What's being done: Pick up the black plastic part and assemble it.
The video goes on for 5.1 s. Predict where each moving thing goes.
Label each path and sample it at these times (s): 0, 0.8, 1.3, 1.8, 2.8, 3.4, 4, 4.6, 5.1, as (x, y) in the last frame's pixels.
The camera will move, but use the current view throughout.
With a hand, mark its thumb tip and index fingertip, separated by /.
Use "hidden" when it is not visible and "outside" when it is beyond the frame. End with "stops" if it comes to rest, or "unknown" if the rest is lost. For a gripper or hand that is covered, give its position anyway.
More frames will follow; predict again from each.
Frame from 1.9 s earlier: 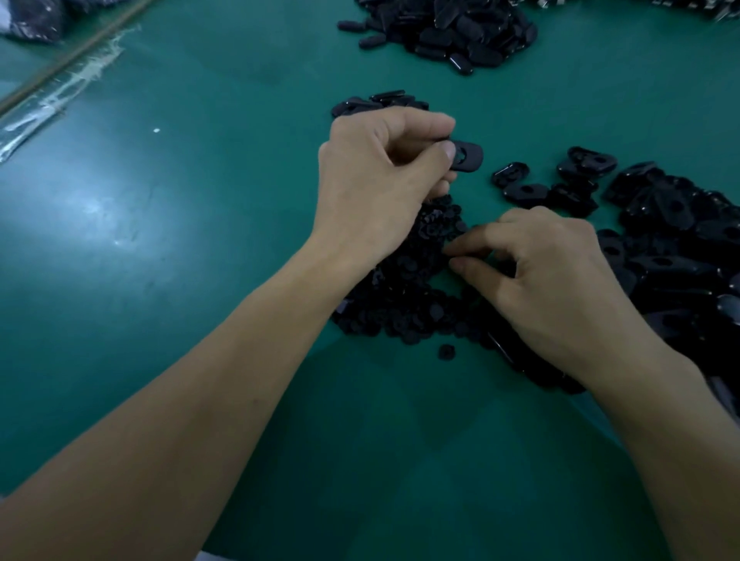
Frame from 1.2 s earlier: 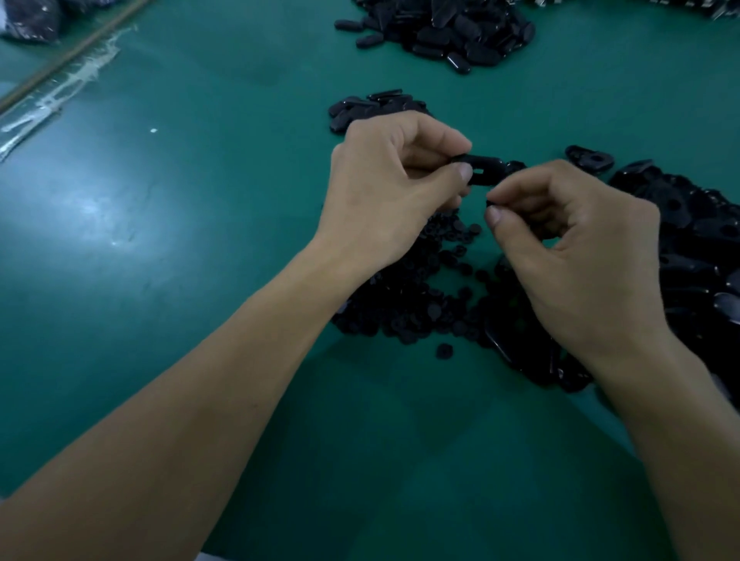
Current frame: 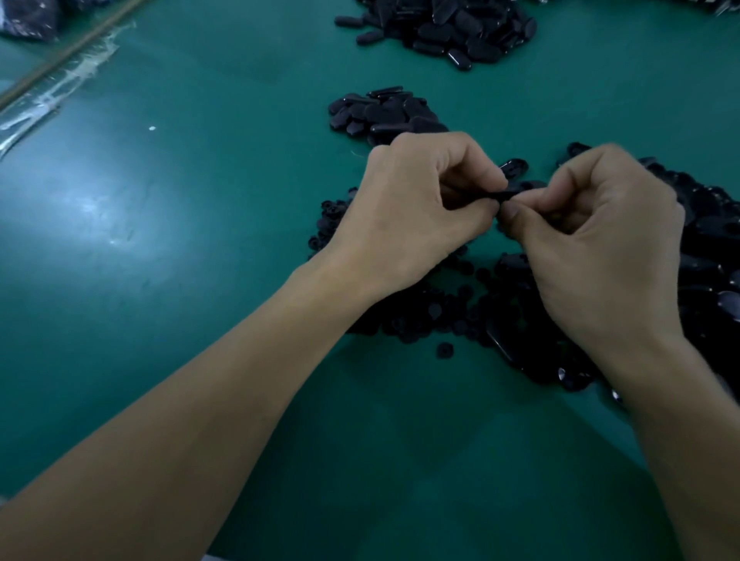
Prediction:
black oval plastic shell: (497, 197) (492, 185) (494, 184) (498, 189) (388, 130) (389, 119) hidden hidden hidden
black oval plastic shell: (570, 197) (570, 197) (570, 197) (570, 197) (570, 197) (565, 204) (535, 174) (491, 179) (481, 164)
left hand: (482, 208)/(495, 192) (484, 200)/(491, 166) (486, 203)/(486, 171) (490, 208)/(494, 180) (381, 121)/(396, 106) (392, 113)/(386, 110) (474, 134)/(464, 169) (470, 156)/(467, 150) (468, 170)/(472, 145)
right hand: (500, 202)/(542, 202) (513, 181)/(514, 155) (501, 195)/(515, 179) (505, 195)/(521, 186) (560, 223)/(572, 195) (569, 207)/(573, 214) (552, 175)/(545, 168) (487, 197)/(510, 158) (473, 210)/(497, 197)

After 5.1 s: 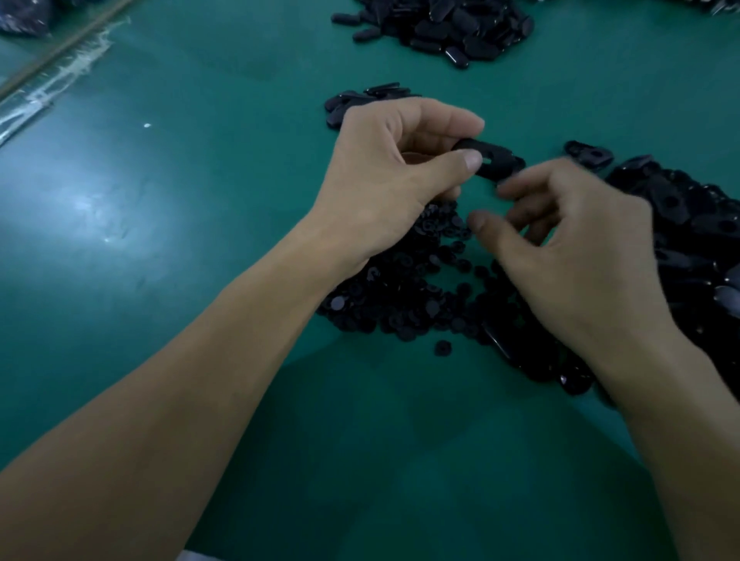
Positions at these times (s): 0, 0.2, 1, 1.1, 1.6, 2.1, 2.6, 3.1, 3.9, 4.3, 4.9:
black oval plastic shell: (482, 158) (468, 145) (473, 158) (472, 163) (480, 177) (497, 178) (499, 182) (501, 180) (489, 174) (493, 174) (495, 187)
small black round button: hidden (452, 247) (485, 203) (491, 189) (488, 189) hidden hidden hidden hidden hidden hidden
left hand: (469, 166)/(472, 140) (453, 153)/(456, 131) (454, 160)/(458, 143) (455, 164)/(462, 143) (470, 182)/(482, 163) (483, 190)/(495, 170) (486, 193)/(502, 171) (486, 195)/(502, 172) (485, 191)/(494, 157) (487, 193)/(486, 161) (491, 204)/(493, 173)
right hand: (473, 206)/(498, 192) (439, 251)/(451, 231) (492, 196)/(484, 212) (502, 188)/(485, 190) (495, 192)/(488, 170) (511, 178)/(513, 163) (515, 176)/(517, 170) (508, 181)/(553, 175) (510, 177)/(516, 147) (503, 181)/(512, 169) (509, 190)/(517, 193)

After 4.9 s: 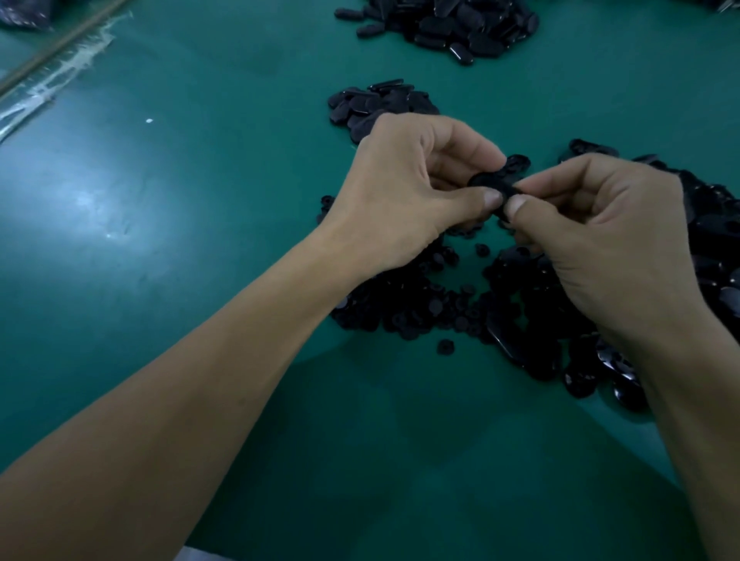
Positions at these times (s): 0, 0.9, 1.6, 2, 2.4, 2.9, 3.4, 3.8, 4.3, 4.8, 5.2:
black oval plastic shell: (495, 187) (389, 106) (391, 101) hidden hidden hidden hidden hidden hidden hidden hidden
black oval plastic shell: hidden hidden (562, 198) (569, 174) (517, 174) (504, 166) (518, 171) (472, 171) (472, 152) (466, 149) (463, 150)
left hand: (491, 204)/(493, 174) (381, 106)/(393, 88) (399, 110)/(390, 82) (477, 130)/(475, 145) (490, 169)/(486, 179) (488, 180)/(492, 159) (503, 180)/(488, 169) (490, 135)/(491, 141) (462, 148)/(458, 138) (452, 141)/(449, 134) (442, 144)/(455, 131)
right hand: (508, 191)/(517, 194) (565, 211)/(570, 194) (581, 209)/(581, 198) (583, 189)/(573, 169) (548, 180)/(534, 162) (524, 167)/(548, 140) (529, 158)/(552, 131) (480, 203)/(482, 176) (443, 250)/(449, 228) (448, 246)/(441, 240) (471, 226)/(462, 222)

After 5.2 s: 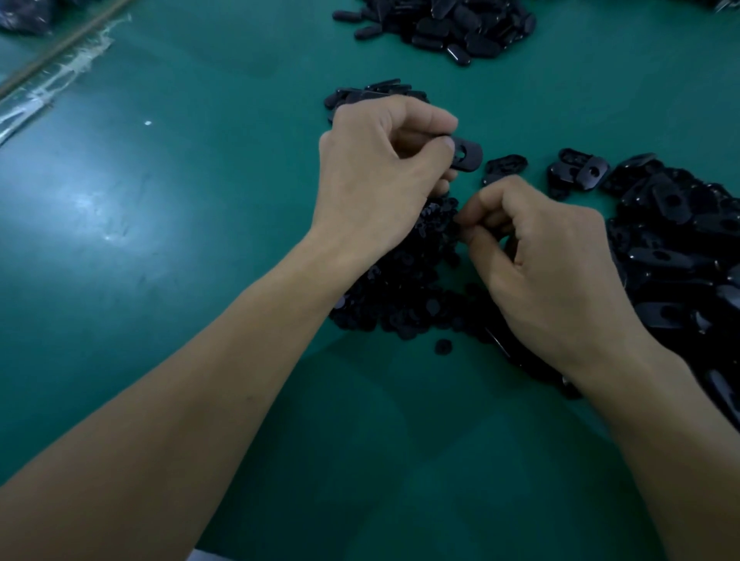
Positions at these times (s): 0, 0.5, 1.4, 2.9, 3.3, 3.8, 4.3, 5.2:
black oval plastic shell: (460, 153) (461, 161) (462, 160) (477, 172) (494, 176) (499, 175) (508, 177) (484, 180)
small black round button: hidden hidden (430, 245) (483, 187) (498, 183) hidden hidden hidden
left hand: (439, 146)/(451, 134) (442, 155)/(455, 145) (441, 155)/(454, 143) (462, 166)/(478, 153) (481, 176)/(497, 160) (482, 181)/(499, 165) (488, 184)/(502, 168) (480, 191)/(491, 168)
right hand: (468, 228)/(459, 224) (415, 268)/(410, 244) (440, 244)/(433, 241) (496, 188)/(493, 161) (511, 176)/(505, 161) (512, 177)/(509, 165) (514, 175)/(549, 178) (510, 177)/(508, 148)

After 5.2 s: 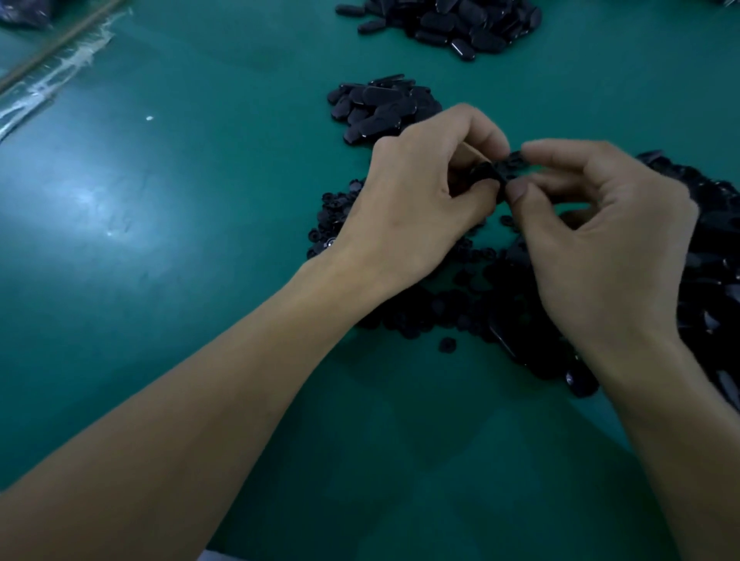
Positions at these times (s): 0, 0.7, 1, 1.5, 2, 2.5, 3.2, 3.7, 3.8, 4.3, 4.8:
black oval plastic shell: (490, 176) (496, 174) (497, 178) (475, 165) (400, 125) (394, 115) hidden hidden hidden hidden hidden
black oval plastic shell: hidden hidden hidden hidden hidden hidden hidden (559, 192) (536, 197) (518, 182) (493, 173)
left hand: (485, 187)/(497, 163) (494, 189)/(490, 161) (494, 192)/(491, 163) (471, 170)/(474, 147) (391, 115)/(408, 102) (414, 120)/(412, 112) (433, 136)/(447, 138) (485, 171)/(480, 170) (512, 183)/(498, 173) (504, 202)/(509, 183) (489, 174)/(503, 166)
right hand: (517, 173)/(515, 144) (508, 180)/(517, 161) (506, 186)/(515, 174) (539, 174)/(526, 155) (577, 214)/(582, 203) (575, 211)/(578, 214) (602, 206)/(582, 194) (573, 158)/(575, 134) (547, 166)/(571, 132) (525, 173)/(529, 141) (520, 175)/(528, 162)

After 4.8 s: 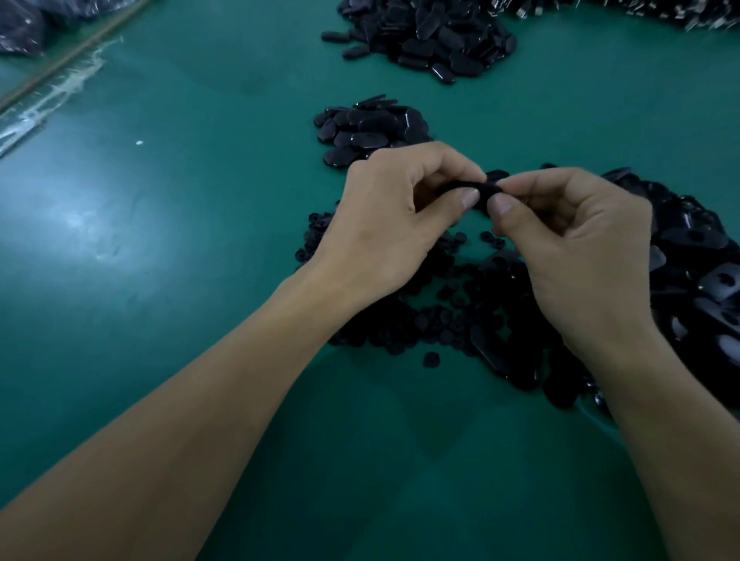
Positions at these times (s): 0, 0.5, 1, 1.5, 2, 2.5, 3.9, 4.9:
black oval plastic shell: (469, 191) (426, 163) (442, 163) (460, 180) (483, 200) (472, 202) (463, 181) (481, 194)
small black round button: hidden hidden hidden (478, 222) (492, 199) (474, 207) hidden hidden
left hand: (466, 192)/(479, 184) (426, 153)/(437, 138) (442, 147)/(460, 130) (459, 165)/(473, 143) (482, 200)/(500, 184) (470, 194)/(483, 182) (459, 188)/(465, 165) (475, 195)/(476, 164)
right hand: (495, 193)/(501, 181) (449, 239)/(452, 219) (429, 258)/(416, 242) (479, 216)/(497, 237) (501, 197)/(488, 211) (472, 219)/(475, 189) (498, 202)/(489, 178) (497, 194)/(498, 174)

